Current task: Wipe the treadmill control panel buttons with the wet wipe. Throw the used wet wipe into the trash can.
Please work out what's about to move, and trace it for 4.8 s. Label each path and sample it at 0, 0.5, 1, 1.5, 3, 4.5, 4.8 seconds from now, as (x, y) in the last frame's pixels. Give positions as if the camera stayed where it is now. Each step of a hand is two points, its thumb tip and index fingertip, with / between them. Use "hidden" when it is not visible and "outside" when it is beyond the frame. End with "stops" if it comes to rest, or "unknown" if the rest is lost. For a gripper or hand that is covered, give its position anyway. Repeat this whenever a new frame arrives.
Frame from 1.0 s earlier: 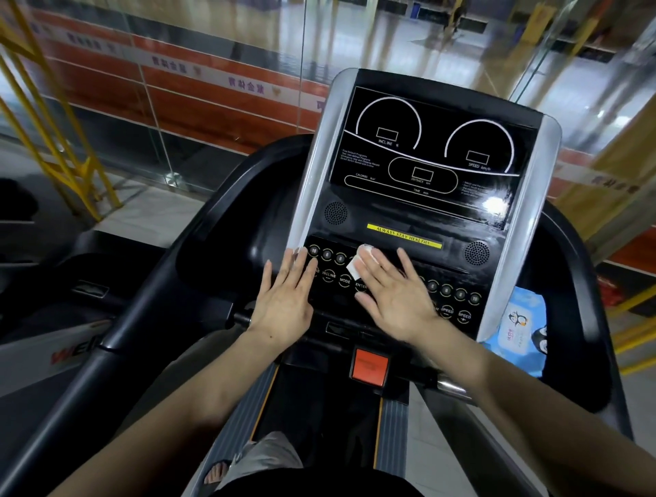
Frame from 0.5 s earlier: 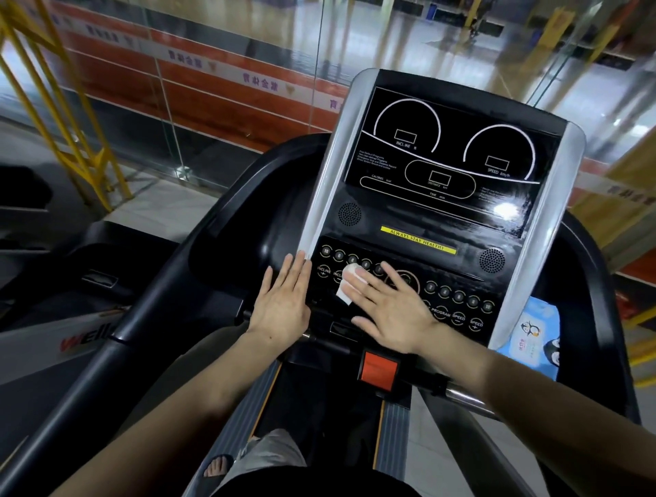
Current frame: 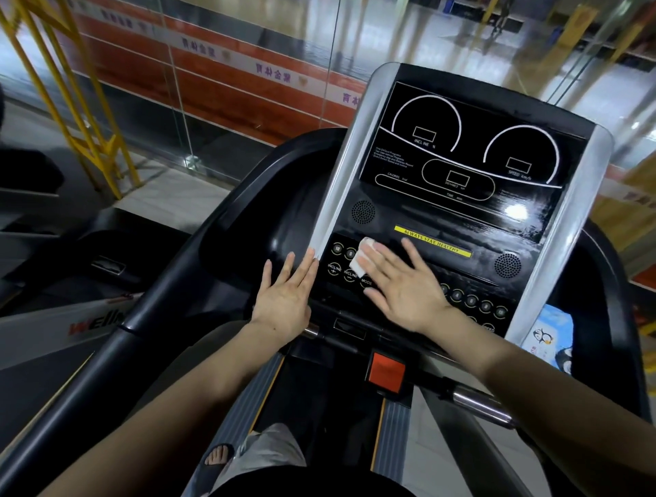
white wet wipe: (363, 258) (346, 270) (328, 280) (322, 262) (363, 324) hidden hidden
left hand: (304, 299)/(313, 255) (297, 293)/(309, 251) (292, 287)/(305, 245) (289, 289)/(305, 249) (299, 311)/(312, 279) unknown
right hand: (368, 287)/(364, 252) (346, 305)/(343, 269) (335, 309)/(326, 276) (327, 291)/(322, 257) (370, 331)/(365, 325) unknown

